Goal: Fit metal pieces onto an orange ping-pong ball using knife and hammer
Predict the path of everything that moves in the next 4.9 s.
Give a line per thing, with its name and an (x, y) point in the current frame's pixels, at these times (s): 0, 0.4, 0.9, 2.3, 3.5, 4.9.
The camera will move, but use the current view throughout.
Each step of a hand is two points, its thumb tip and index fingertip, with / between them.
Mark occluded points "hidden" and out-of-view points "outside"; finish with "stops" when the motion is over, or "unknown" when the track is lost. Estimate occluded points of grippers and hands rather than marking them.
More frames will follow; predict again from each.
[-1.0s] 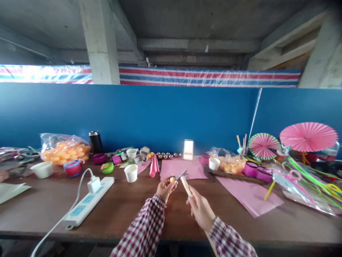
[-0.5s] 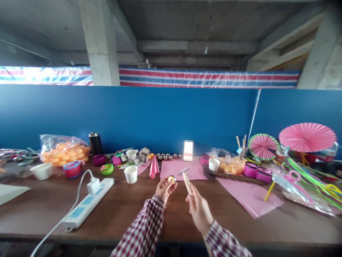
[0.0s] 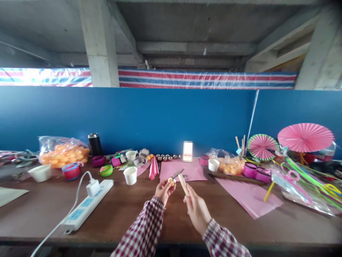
hammer with wooden handle: (190, 198) (191, 197) (189, 198) (234, 202) (237, 204) (237, 204)
right hand: (188, 197)/(187, 183) (190, 197)/(188, 184) (189, 197)/(187, 184) (225, 194)/(219, 190) (186, 181)/(184, 184) (182, 185)/(181, 186)

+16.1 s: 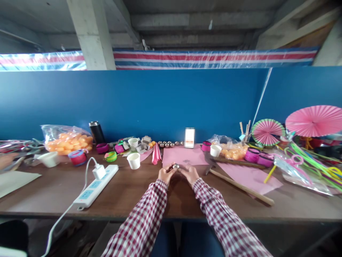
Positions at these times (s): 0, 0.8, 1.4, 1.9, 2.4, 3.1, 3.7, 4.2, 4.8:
right hand: (178, 169)/(177, 165) (178, 169)/(177, 164) (176, 171)/(176, 164) (177, 172)/(177, 165) (177, 173)/(176, 165) (193, 160)/(192, 159) (190, 162)/(191, 161) (189, 163)/(190, 163) (192, 165)/(189, 165)

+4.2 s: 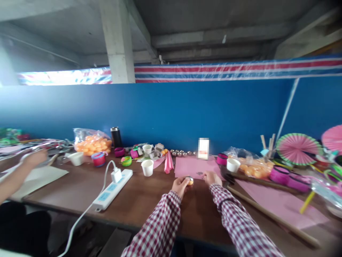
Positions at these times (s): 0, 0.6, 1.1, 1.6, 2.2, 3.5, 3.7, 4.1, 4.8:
right hand: (204, 175)/(205, 176) (207, 178)/(204, 178) (199, 184)/(197, 183) (194, 187)/(194, 184) (195, 185)/(194, 183) stops

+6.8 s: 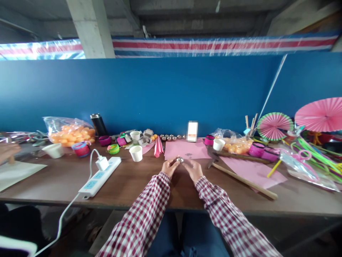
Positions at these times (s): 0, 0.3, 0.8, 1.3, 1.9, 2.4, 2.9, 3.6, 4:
hammer with wooden handle: (240, 178) (240, 178) (240, 178) (240, 177) (215, 181) (209, 177) (202, 177) (202, 173) (199, 176)
right hand: (183, 163)/(183, 160) (184, 162)/(183, 160) (186, 165)/(185, 162) (228, 174)/(225, 172) (207, 174)/(205, 175) (203, 172)/(198, 163) (200, 171)/(195, 163) (199, 171)/(194, 162) (197, 172)/(192, 167)

